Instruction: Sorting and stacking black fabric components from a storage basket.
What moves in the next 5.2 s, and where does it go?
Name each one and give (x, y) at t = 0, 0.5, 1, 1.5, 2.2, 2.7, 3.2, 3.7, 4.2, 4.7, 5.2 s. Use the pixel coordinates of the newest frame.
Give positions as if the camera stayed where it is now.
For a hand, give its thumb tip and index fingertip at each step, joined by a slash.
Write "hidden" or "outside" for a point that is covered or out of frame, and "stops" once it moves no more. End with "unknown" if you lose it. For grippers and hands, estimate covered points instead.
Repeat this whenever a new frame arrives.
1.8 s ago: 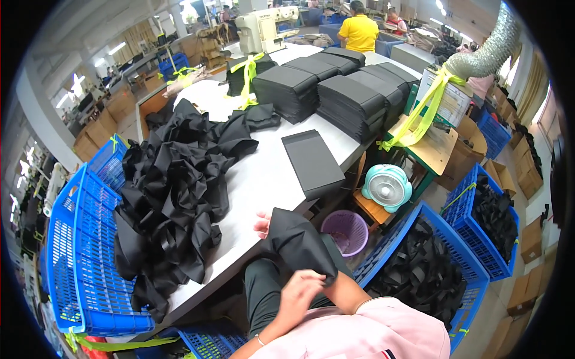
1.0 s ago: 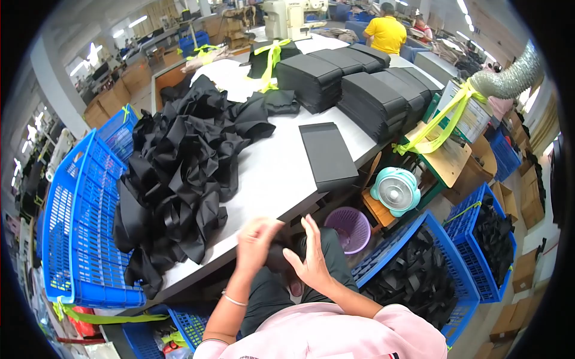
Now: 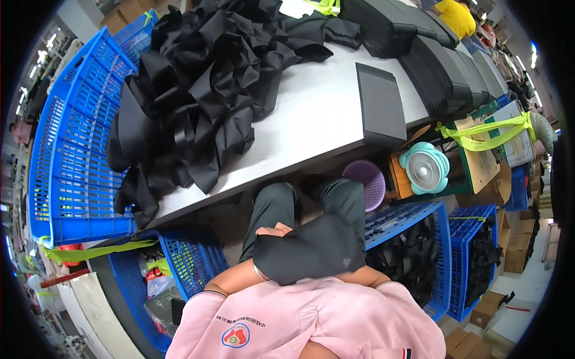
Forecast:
black fabric cover with strap: (310, 250) (280, 212) (265, 210) (294, 218) (293, 212) (310, 115) (314, 110) (301, 106) (300, 103) (310, 108) (310, 108)
flat black stiff panel: (381, 102) (381, 102) (381, 102) (381, 102) (381, 102) (381, 102) (381, 102) (381, 102) (381, 102) (381, 100) (347, 143)
left hand: (335, 244)/(346, 225) (306, 191)/(310, 163) (288, 184)/(287, 155) (318, 214)/(321, 192) (295, 204)/(306, 195) (299, 174)/(299, 157) (299, 137)/(303, 130) (272, 128)/(274, 118) (264, 139)/(270, 110) (292, 165)/(284, 149) (333, 201)/(331, 159)
right hand: (273, 253)/(265, 239) (324, 199)/(326, 197) (305, 203)/(307, 197) (351, 163)/(338, 155) (333, 194)/(334, 188) (359, 103)/(360, 94) (313, 151)/(321, 147) (332, 138)/(337, 135) (339, 133)/(343, 116) (367, 111)/(375, 110) (361, 198)/(363, 196)

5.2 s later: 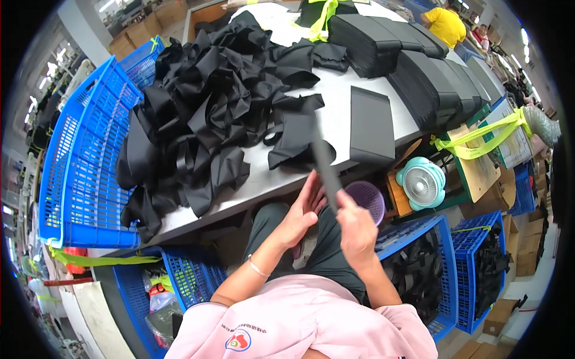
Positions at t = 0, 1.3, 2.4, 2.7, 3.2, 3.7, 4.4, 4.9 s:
black fabric cover with strap: (295, 133) (292, 125) (313, 154) (302, 165) (324, 152) (325, 151) (313, 163) (322, 153)
flat black stiff panel: (324, 162) (326, 209) hidden hidden hidden hidden hidden hidden
left hand: (313, 216)/(317, 179) (267, 153)/(265, 154) (314, 216)/(335, 194) (311, 231)/(334, 207) (312, 220)/(292, 186) (306, 213)/(309, 188) (307, 223)/(311, 197) (300, 219)/(294, 192)
right hand: (343, 213)/(344, 211) (341, 229)/(337, 215) (320, 215)/(323, 203) (312, 200)/(314, 197) (334, 180)/(323, 171) (342, 182)/(332, 168) (331, 184)/(323, 174) (319, 180)/(320, 171)

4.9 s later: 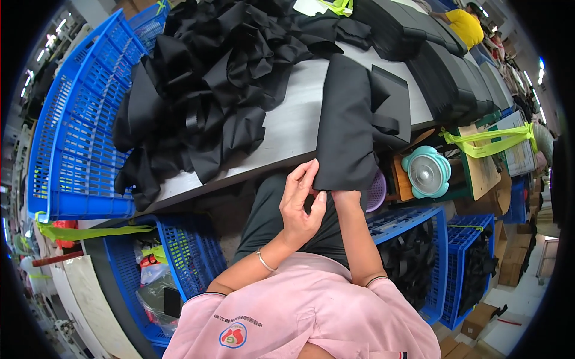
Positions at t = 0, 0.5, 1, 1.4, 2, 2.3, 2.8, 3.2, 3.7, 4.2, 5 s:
black fabric cover with strap: (347, 126) (322, 121) (325, 122) (324, 131) (324, 148) (307, 174) (335, 218) (402, 259) hidden hidden hidden
black fabric cover with strap: hidden (231, 141) (231, 141) (231, 141) (231, 141) (231, 141) (231, 141) (231, 141) (231, 141) (231, 141) (293, 157)
left hand: (319, 192)/(318, 163) (288, 177)/(293, 164) (309, 185)/(311, 178) (301, 190)/(287, 172) (274, 184)/(275, 168) (296, 190)/(291, 177) (309, 207)/(315, 203) (332, 221)/(332, 209) (311, 221)/(313, 215) (288, 204)/(292, 195) (306, 202)/(298, 171)
right hand: (338, 154)/(338, 144) (313, 163)/(311, 156) (303, 172)/(303, 160) (301, 178)/(306, 175) (300, 203)/(306, 189) (327, 236)/(327, 222) (363, 216)/(356, 206) (414, 269)/(416, 269) (413, 235)/(412, 231) (273, 136)/(276, 126) (302, 215)/(297, 202)

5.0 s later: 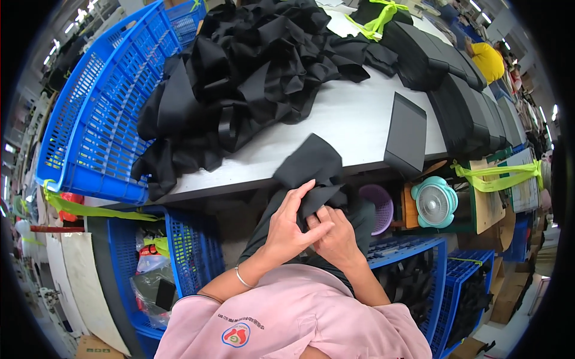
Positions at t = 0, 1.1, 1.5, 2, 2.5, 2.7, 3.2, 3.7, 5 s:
black fabric cover with strap: (312, 172) (318, 199) (311, 202) (340, 234) (318, 265) (298, 222) (301, 230) (287, 227) (333, 147)
left hand: (319, 216)/(315, 186) (303, 163)/(304, 166) (316, 165)/(318, 174) (320, 226)/(326, 231) (347, 235)/(363, 218) (329, 177)/(334, 170) (322, 196)/(319, 180) (318, 223)/(324, 200) (303, 181)/(311, 172)
right hand: (311, 229)/(310, 215) (311, 215)/(307, 209) (338, 228)/(348, 209) (349, 201)/(343, 201) (279, 233)/(280, 238) (297, 236)/(297, 239) (343, 212)/(357, 195) (334, 220)/(330, 221) (378, 154)/(381, 149)

